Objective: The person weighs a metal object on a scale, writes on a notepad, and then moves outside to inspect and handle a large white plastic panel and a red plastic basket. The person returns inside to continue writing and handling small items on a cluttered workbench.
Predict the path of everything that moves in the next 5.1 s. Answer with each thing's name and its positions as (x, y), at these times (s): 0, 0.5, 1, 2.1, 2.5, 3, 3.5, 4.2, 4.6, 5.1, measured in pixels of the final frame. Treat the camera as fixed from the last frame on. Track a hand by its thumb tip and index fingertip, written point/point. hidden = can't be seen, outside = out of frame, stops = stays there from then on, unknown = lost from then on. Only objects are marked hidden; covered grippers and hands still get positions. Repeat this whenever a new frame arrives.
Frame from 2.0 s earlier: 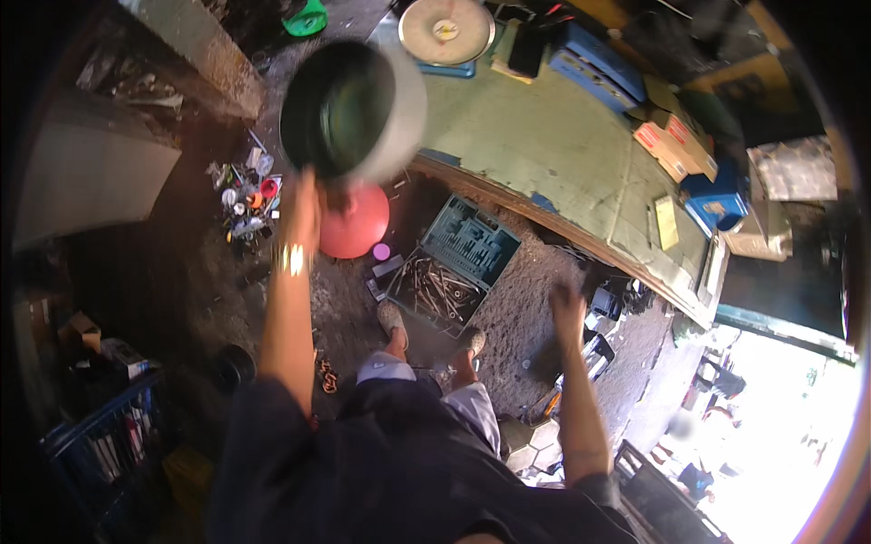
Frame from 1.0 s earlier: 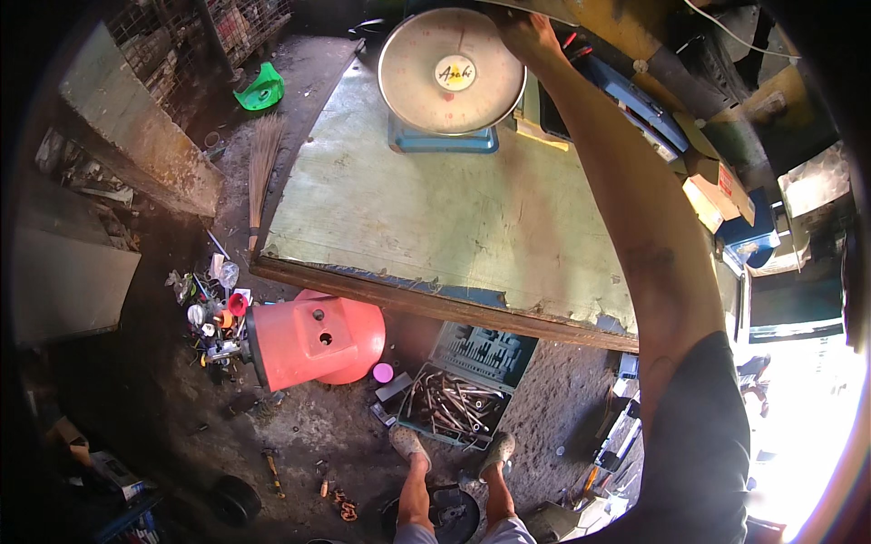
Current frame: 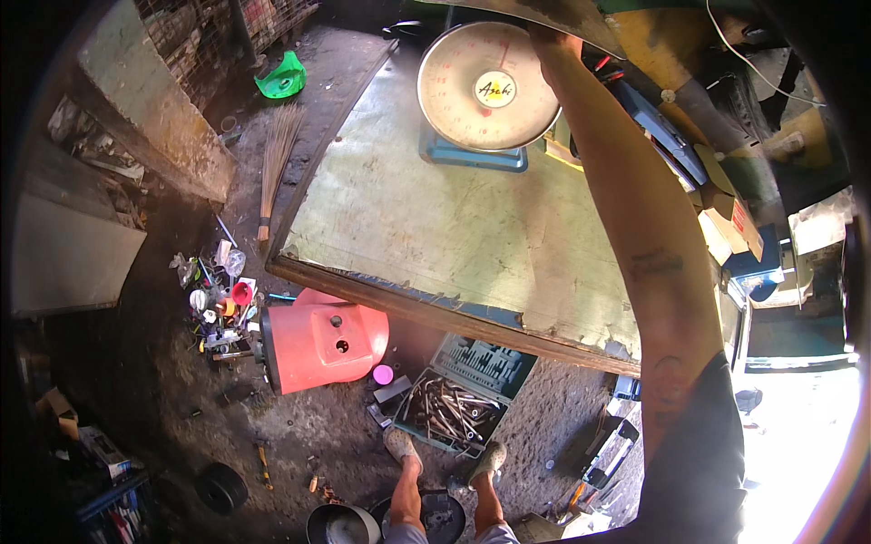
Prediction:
round metal pot: (342, 526) (345, 523) (348, 520) (346, 521) (188, 438) outside outside outside outside (427, 543)
left hand: outside outside/(355, 543) outside outside (187, 483)/(180, 468) outside (498, 458)/(486, 458) (475, 342)/(465, 353) outside (437, 526)/(433, 515)
right hand: (521, 8)/outside outside (504, 7)/outside (493, 38)/(528, 24) (522, 502)/(524, 499) outside outside outside (582, 521)/(582, 517) (677, 432)/(678, 430)

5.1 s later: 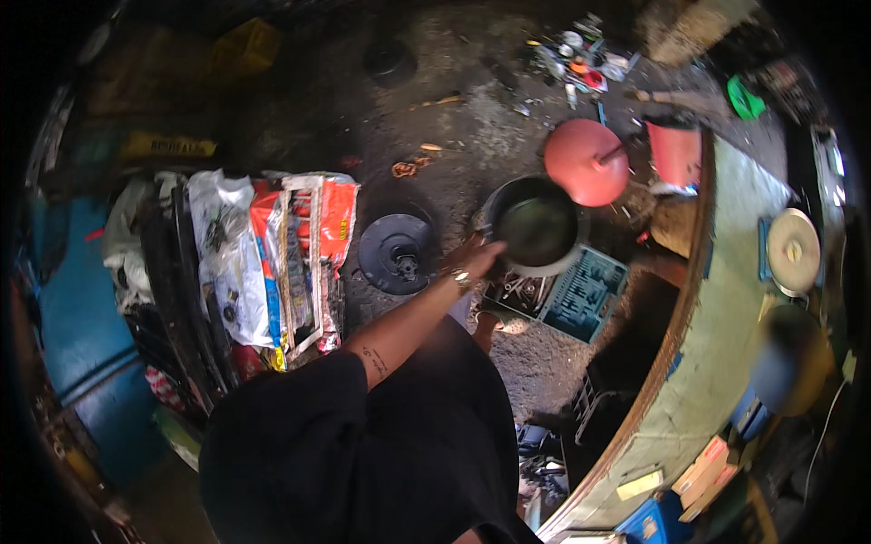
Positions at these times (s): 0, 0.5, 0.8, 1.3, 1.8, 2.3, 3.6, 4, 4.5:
round metal pot: (531, 226) (398, 180) (377, 145) stops
larger copper wire bundle: (403, 170) (403, 170) (403, 170) (412, 171) (396, 162) (380, 153) (382, 137) hidden hidden
smaller copper wire bundle: (422, 162) (422, 162) (422, 162) (422, 162) (422, 162) (422, 162) (395, 155) hidden hidden
left hand: (506, 242)/(502, 241) (391, 196)/(391, 201) (375, 164)/(378, 168) (431, 182)/(423, 172) (425, 186)/(424, 179) (381, 156)/(374, 151) (402, 163)/(395, 159) (404, 235)/(397, 230) (576, 268)/(576, 260)
right hand: (516, 485)/(515, 486) (556, 330)/(557, 330) (523, 312)/(525, 314) (533, 288)/(534, 293) (518, 286)/(518, 289) (517, 291)/(519, 293) (509, 294)/(509, 288) (499, 287)/(500, 285) (605, 403)/(610, 398)

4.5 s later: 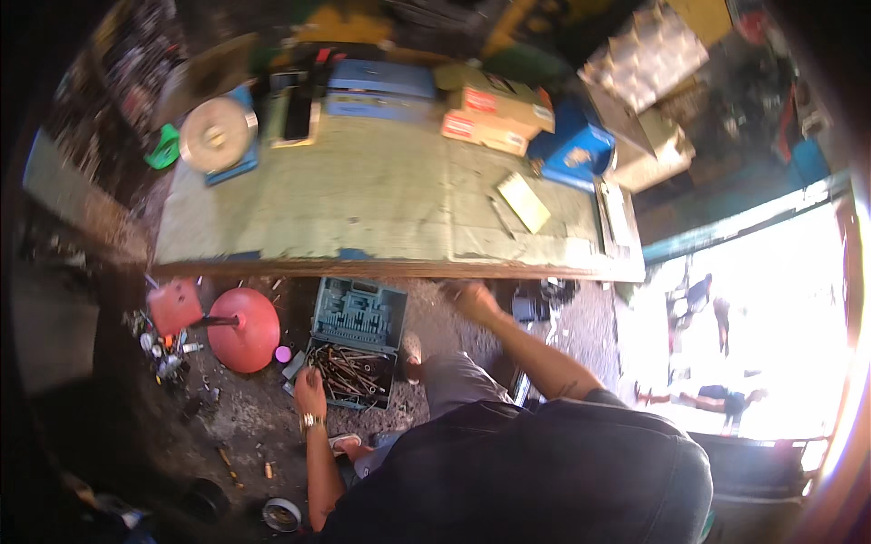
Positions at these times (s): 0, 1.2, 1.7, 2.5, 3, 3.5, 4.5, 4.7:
ballpoint pen with black cap: (501, 218) (534, 215) (534, 217) (535, 217) (531, 207) (532, 311) (562, 469) (566, 468)
left hand: (319, 371)/(313, 369) (495, 199)/(488, 178) (495, 199)/(488, 178) (496, 201)/(487, 180) (492, 201)/(485, 180) (465, 180)/(457, 170) (584, 327)/(579, 321) (550, 334)/(542, 328)
right hand: (446, 298)/(442, 291) (515, 215)/(520, 210) (515, 214)/(519, 210) (516, 211)/(522, 210) (518, 212)/(525, 210) (528, 311)/(530, 310) (561, 464)/(555, 467) (568, 460)/(561, 463)

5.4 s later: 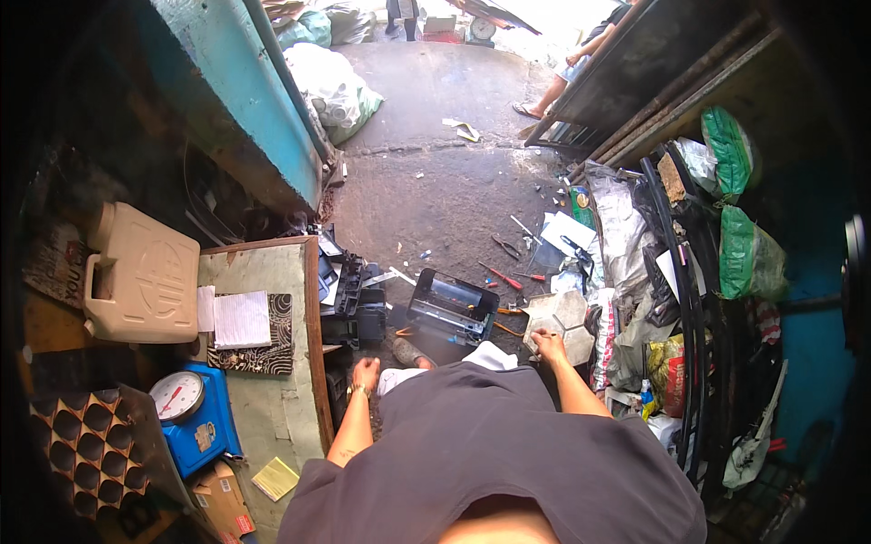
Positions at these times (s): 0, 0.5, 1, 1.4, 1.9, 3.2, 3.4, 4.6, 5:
ballpoint pen with black cap: (543, 335) (545, 347) (505, 333) (534, 330) (533, 342) (493, 333) (482, 365) (277, 505) (276, 503)
left hand: (379, 359)/(378, 365) (392, 393)/(389, 396) (375, 380)/(373, 384) (393, 375)/(392, 380) (401, 411)/(404, 414) (417, 433)/(418, 434) (410, 462)/(410, 461) (280, 477)/(269, 491) (280, 477)/(268, 492)
right hand: (533, 336)/(534, 337) (539, 351)/(541, 350) (501, 335)/(504, 331) (526, 333)/(528, 331) (530, 347)/(533, 345) (491, 332)/(488, 329) (476, 356)/(474, 354) (294, 473)/(291, 473) (292, 472)/(290, 471)

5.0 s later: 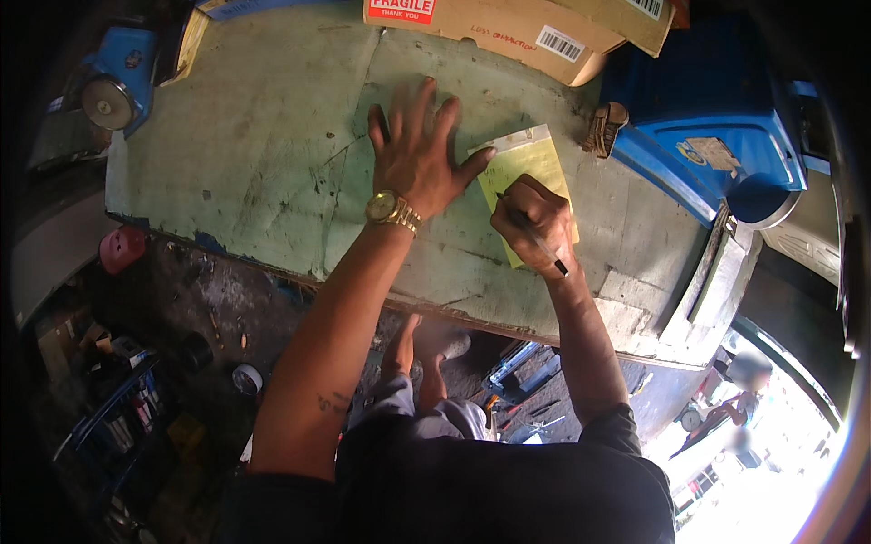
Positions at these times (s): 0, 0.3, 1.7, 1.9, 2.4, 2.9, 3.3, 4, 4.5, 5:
ballpoint pen with black cap: (532, 233) (536, 235) (585, 227) (572, 295) (499, 293) (499, 293) hidden hidden hidden hidden
left hand: (487, 154)/(453, 99) (486, 156)/(455, 102) (484, 153)/(455, 101) (463, 140)/(448, 106) (426, 125)/(428, 107) (417, 85)/(399, 60) (581, 250)/(577, 211) (677, 405)/(679, 401) (677, 377)/(676, 368) (681, 421)/(680, 413)
right hand: (506, 209)/(514, 210) (505, 211)/(517, 214) (528, 201)/(538, 205) (513, 255)/(519, 248) (441, 276)/(444, 271) (524, 425)/(529, 420) (470, 473)/(464, 472) (590, 452)/(585, 450) (592, 456)/(589, 454) (634, 474)/(632, 473)

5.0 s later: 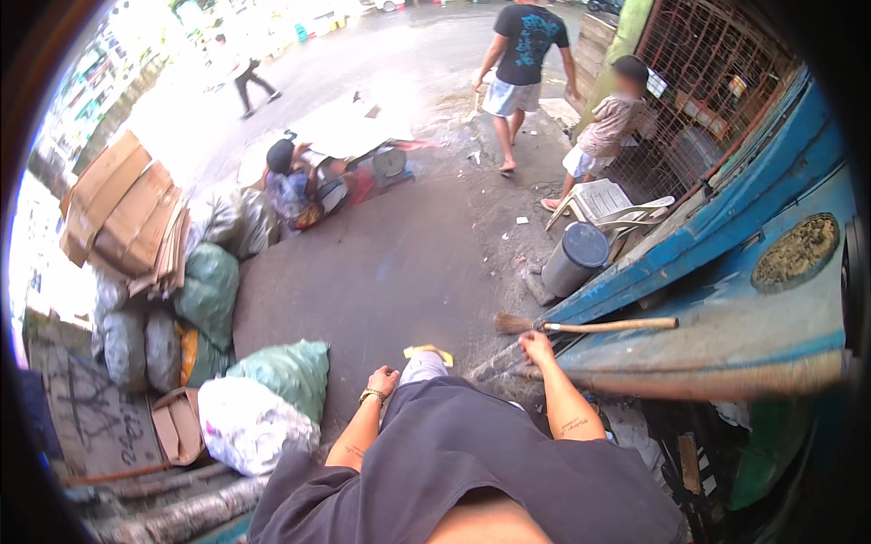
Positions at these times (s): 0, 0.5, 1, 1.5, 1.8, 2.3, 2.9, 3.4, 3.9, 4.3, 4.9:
left hand: (398, 373)/(392, 372) (421, 286)/(416, 289) unknown
right hand: (520, 339)/(520, 341) (529, 264)/(529, 266) (528, 162)/(528, 165) (519, 119)/(519, 122) (556, 148)/(557, 150) (503, 102)/(502, 103) (449, 95)/(448, 96) (389, 58)/(388, 59) (368, 51)/(368, 53) (339, 52)/(339, 53) (280, 80)/(280, 83)

